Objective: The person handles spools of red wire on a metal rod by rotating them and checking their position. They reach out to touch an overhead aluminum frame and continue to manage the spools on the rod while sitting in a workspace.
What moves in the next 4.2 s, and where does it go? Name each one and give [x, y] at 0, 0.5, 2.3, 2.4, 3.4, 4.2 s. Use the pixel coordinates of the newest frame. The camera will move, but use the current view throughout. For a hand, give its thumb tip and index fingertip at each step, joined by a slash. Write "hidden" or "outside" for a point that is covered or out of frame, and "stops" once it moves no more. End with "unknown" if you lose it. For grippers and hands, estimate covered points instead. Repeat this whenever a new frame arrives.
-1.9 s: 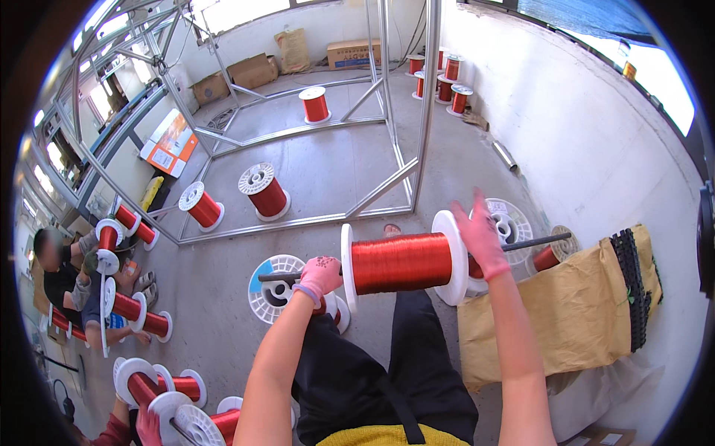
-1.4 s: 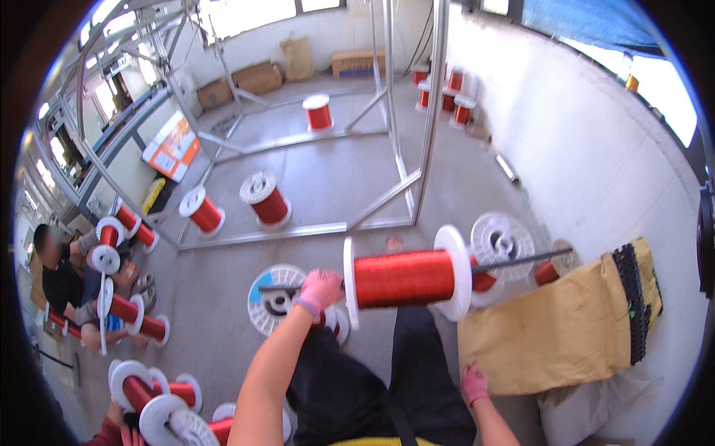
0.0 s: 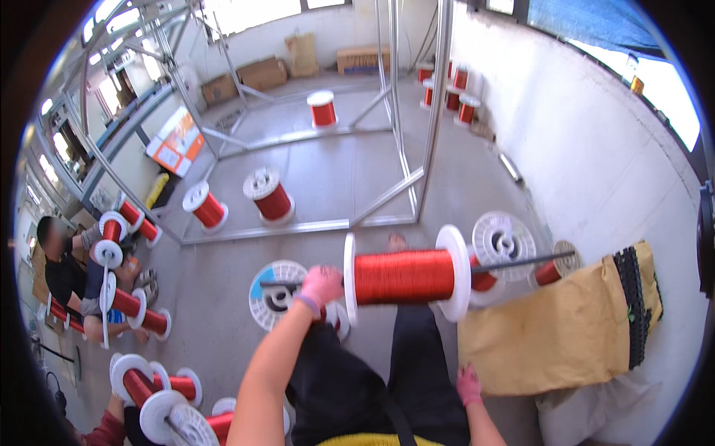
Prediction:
right hand: [459, 370]/[465, 363] [480, 315]/[487, 305] [452, 253]/[470, 239] [452, 263]/[471, 246] [480, 264]/[467, 258] [455, 345]/[462, 335]

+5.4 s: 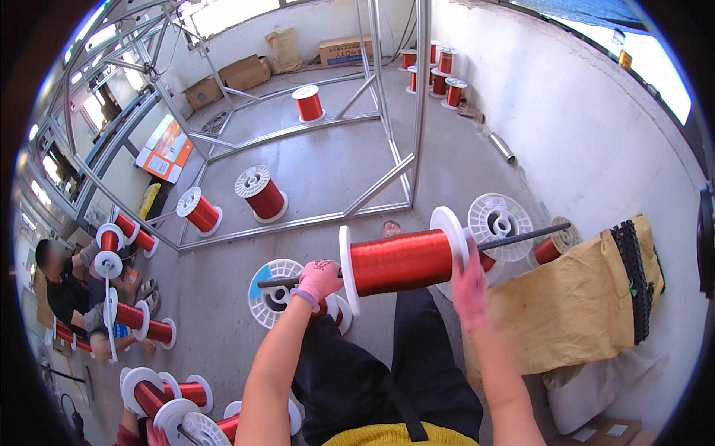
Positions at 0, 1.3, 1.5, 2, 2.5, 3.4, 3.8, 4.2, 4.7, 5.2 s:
long dark metal rod: [500, 242] [505, 242] [506, 240] [508, 241] [520, 240] [507, 242] [520, 239] [500, 243] [505, 243] [516, 239]
right hand: [458, 256]/[470, 242] [448, 213]/[457, 210] [460, 336]/[463, 325] [497, 286]/[497, 279] [444, 196]/[465, 198] [480, 320]/[481, 318] [461, 198]/[477, 187] [456, 274]/[468, 254] [485, 317]/[488, 310] [465, 207]/[479, 197]

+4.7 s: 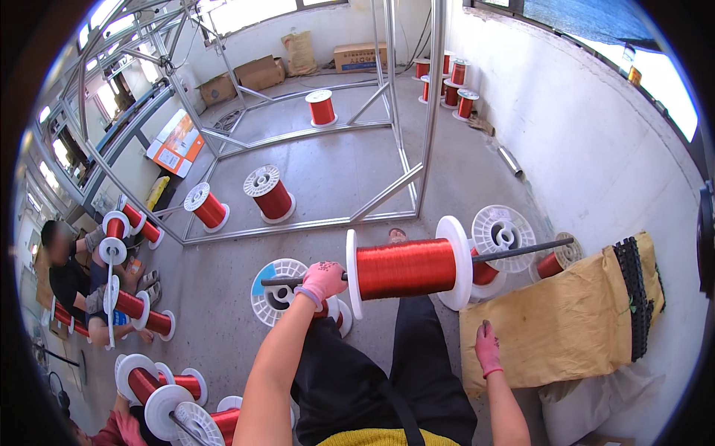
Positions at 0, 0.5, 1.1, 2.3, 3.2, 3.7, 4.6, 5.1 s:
right hand: [482, 327]/[485, 321] [465, 217]/[480, 208] [469, 378]/[469, 373] [450, 334]/[459, 324] [489, 237]/[488, 231] [463, 277]/[473, 264] [493, 279]/[497, 266] [449, 237]/[461, 227]

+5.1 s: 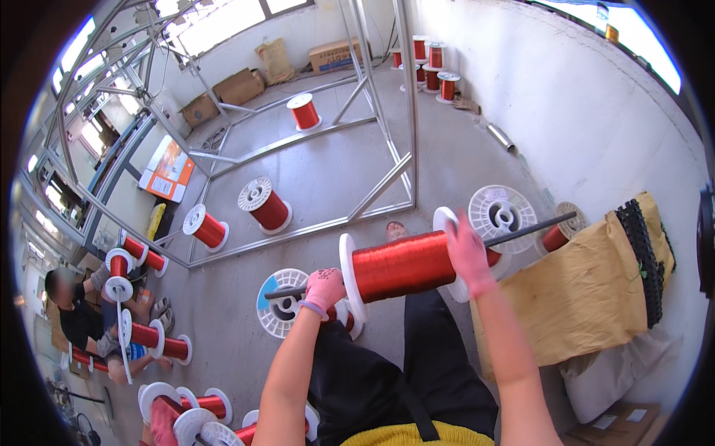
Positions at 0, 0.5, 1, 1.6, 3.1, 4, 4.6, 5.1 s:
long dark metal rod: [505, 237] [508, 237] [515, 233] [512, 234] [506, 235] [521, 232] [513, 235] [508, 236]
left hand: [344, 287]/[336, 284] [350, 283]/[344, 282] [349, 284]/[344, 281] [357, 279]/[350, 277] [353, 284]/[344, 279] [348, 284]/[342, 282] [350, 282]/[345, 276] [348, 284]/[341, 281]
right hand: [448, 225]/[460, 212] [486, 319]/[490, 309] [493, 247]/[494, 236] [480, 333]/[481, 323] [470, 329]/[477, 317] [485, 230]/[490, 217] [482, 348]/[485, 339] [486, 319]/[490, 314]

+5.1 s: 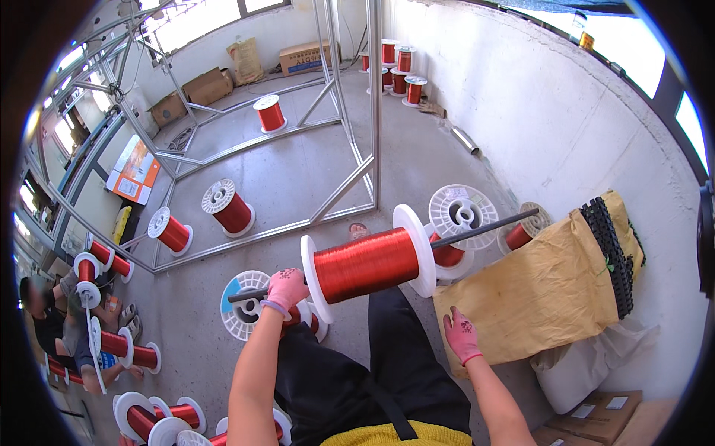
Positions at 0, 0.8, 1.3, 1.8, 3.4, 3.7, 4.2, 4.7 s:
long dark metal rod: [467, 234] [469, 227] [476, 220] [463, 226] [457, 228] [462, 226] [480, 223] [473, 225]
right hand: [449, 317]/[453, 312] [439, 235]/[427, 241] [425, 199]/[430, 200] [437, 325]/[438, 313] [442, 341]/[448, 336] [438, 314]/[443, 304] [414, 197]/[426, 184] [458, 345]/[460, 335]

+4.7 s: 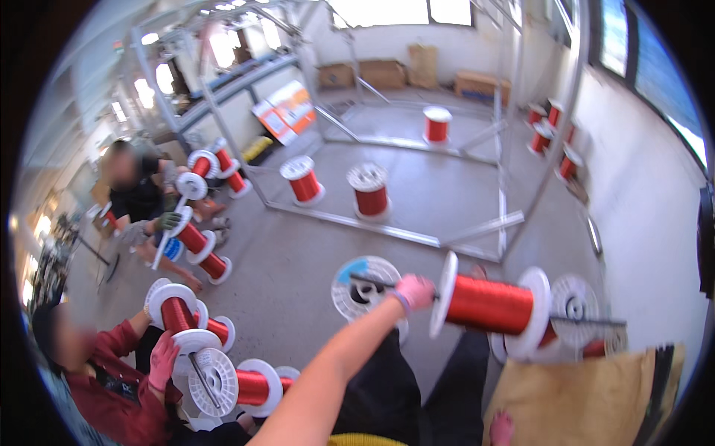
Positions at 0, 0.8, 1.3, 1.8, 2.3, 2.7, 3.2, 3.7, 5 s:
large white spool of red wire: [489, 306] [486, 308] [480, 308] [487, 309] [484, 309] [475, 307] stops
right hand: [493, 419]/[499, 412] [549, 273]/[566, 265] [488, 414]/[493, 411] [530, 371]/[537, 365] [537, 290]/[550, 285] [486, 411]/[496, 406] [561, 319]/[569, 309] [495, 377]/[506, 366] [483, 416]/[489, 411]

